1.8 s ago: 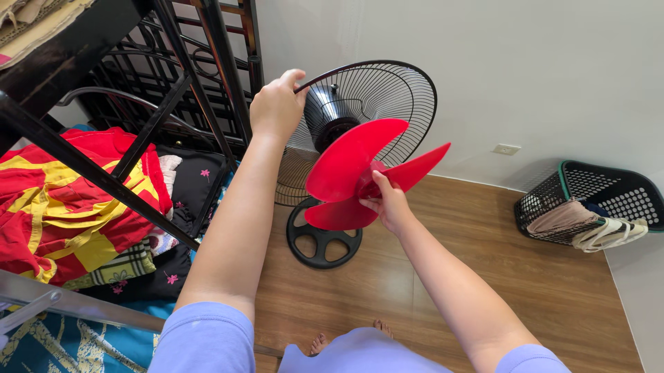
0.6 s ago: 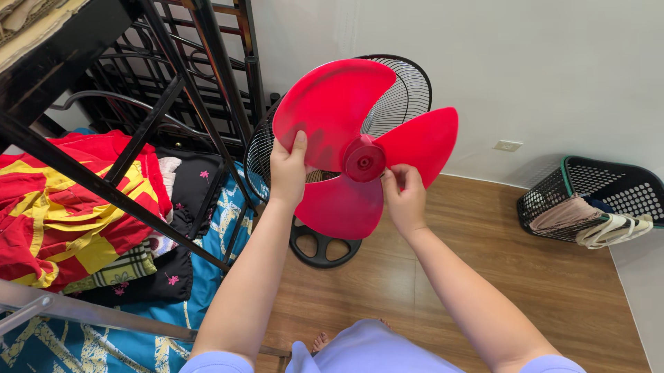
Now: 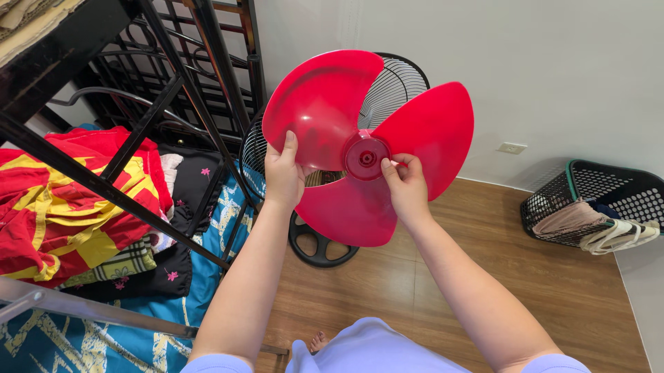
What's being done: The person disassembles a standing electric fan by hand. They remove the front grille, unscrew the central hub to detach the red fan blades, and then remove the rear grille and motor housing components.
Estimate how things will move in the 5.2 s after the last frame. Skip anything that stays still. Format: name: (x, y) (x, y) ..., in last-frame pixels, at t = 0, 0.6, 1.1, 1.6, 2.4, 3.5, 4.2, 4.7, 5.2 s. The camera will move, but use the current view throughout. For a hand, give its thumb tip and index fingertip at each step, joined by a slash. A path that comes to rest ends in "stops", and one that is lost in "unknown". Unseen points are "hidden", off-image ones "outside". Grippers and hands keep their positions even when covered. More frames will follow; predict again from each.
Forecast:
red three-blade fan propeller: (366, 156) (367, 153) (370, 157) (379, 182) (419, 181) (288, 152) (204, 103) (146, 88) outside
left hand: (288, 132)/(294, 121) (301, 122)/(301, 111) (337, 156)/(328, 138) (398, 256)/(408, 206) (438, 189)/(429, 176) (286, 174)/(288, 155) (87, 258)/(143, 196) outside/(0, 217) outside
right hand: (386, 162)/(392, 158) (394, 154)/(393, 154) (390, 155)/(389, 151) (411, 161)/(379, 172) (460, 181)/(428, 174) (343, 151)/(341, 124) (266, 141)/(253, 144) (249, 32)/(257, 0) outside

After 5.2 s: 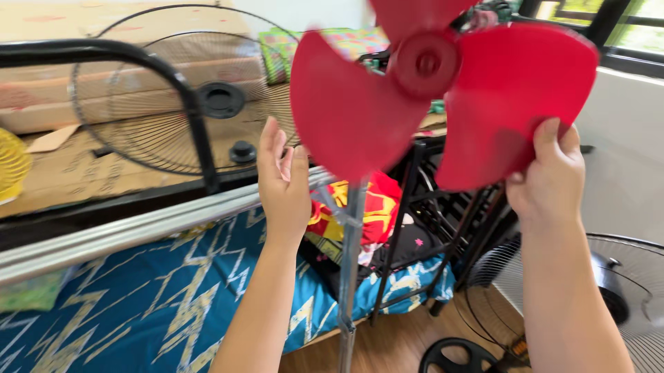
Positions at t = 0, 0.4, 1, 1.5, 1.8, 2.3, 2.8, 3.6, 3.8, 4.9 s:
red three-blade fan propeller: (425, 64) (275, 43) (238, 92) (227, 92) (222, 93) (229, 104) (229, 104) (229, 104) hidden hidden
left hand: (299, 152)/(279, 125) (309, 149)/(287, 113) (287, 154)/(277, 121) (285, 149)/(273, 129) (281, 147)/(268, 129) (287, 153)/(270, 129) (288, 150)/(270, 126) (464, 202)/(474, 172) (523, 238)/(538, 213) (554, 245)/(570, 209)
right hand: (551, 115)/(543, 105) (351, 90)/(355, 82) (297, 105)/(294, 107) (280, 112)/(295, 103) (273, 109)/(286, 103) (271, 128)/(270, 116) (270, 130)/(276, 111) (479, 180)/(489, 157) (557, 227)/(567, 205) (583, 330)/(591, 313)

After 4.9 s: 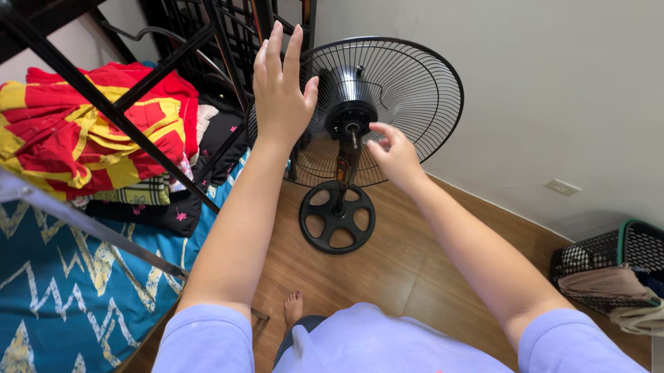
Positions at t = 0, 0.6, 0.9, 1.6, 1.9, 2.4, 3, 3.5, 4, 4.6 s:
left hand: (314, 80)/(298, 30) (319, 65)/(323, 53) (319, 67)/(324, 56) (318, 70)/(325, 60) stops
right hand: (370, 145)/(373, 126) (381, 143)/(376, 145) (378, 139)/(369, 143) (368, 127)/(368, 138) (363, 126)/(369, 136) (358, 128)/(372, 135) (353, 130)/(372, 142) (354, 129)/(365, 141) (351, 139)/(378, 134) (373, 130)/(361, 140)

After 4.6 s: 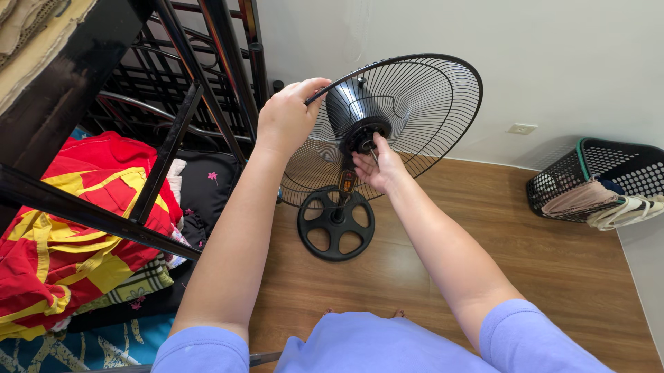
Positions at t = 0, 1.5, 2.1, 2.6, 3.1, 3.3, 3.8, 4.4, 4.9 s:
right hand: (376, 133)/(363, 145) (356, 142)/(374, 144) (365, 140)/(387, 139) (360, 139)/(380, 138) (370, 133)/(375, 141) (363, 137)/(376, 140) (370, 130)/(375, 141) (361, 136)/(368, 146) (369, 132)/(378, 143)

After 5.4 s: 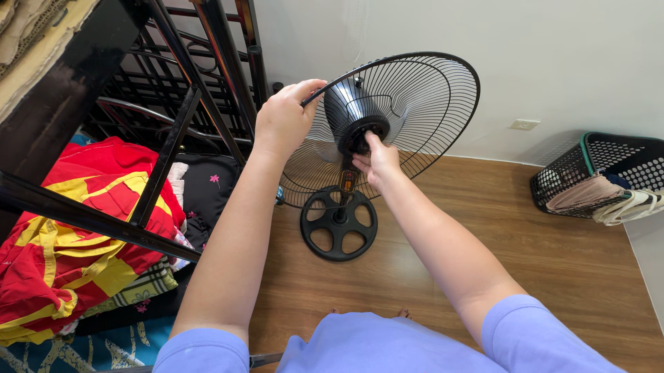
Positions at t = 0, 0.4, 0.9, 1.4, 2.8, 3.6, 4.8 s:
right hand: (368, 131)/(375, 140) (356, 144)/(379, 134) (379, 133)/(372, 146) (378, 137)/(377, 146) (373, 135)/(369, 145) (377, 133)/(371, 147) (379, 137)/(368, 141)

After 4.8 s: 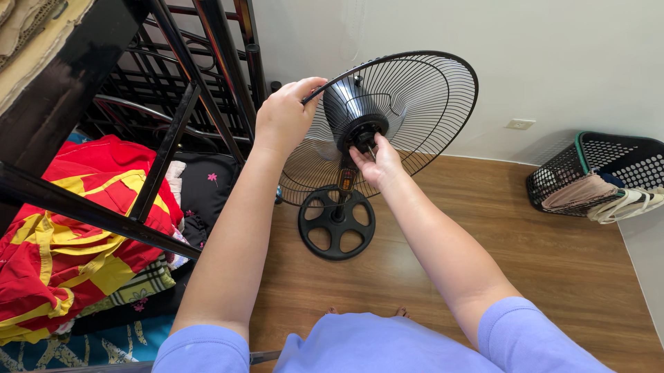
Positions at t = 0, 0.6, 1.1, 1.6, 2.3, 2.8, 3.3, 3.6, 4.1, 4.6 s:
black plastic ring nut: (364, 141) (363, 139) (365, 140) (364, 141) (376, 155) (407, 179) (403, 180) (392, 175) (419, 137) (445, 86)
left hand: (320, 93)/(323, 82) (321, 92)/(322, 81) (321, 93)/(322, 82) (321, 92)/(323, 82) (321, 93)/(322, 82) (322, 94)/(323, 83) (317, 94)/(317, 84) (313, 97)/(316, 83) (314, 99)/(309, 89) (315, 102)/(301, 86)
right hand: (379, 134)/(368, 139) (375, 131)/(363, 139) (379, 133)/(364, 142) (376, 130)/(367, 142) (365, 160)/(386, 144) (421, 170)/(389, 169) (423, 170)/(392, 174) (411, 171)/(379, 157) (434, 120)/(407, 126) (435, 82)/(440, 76)

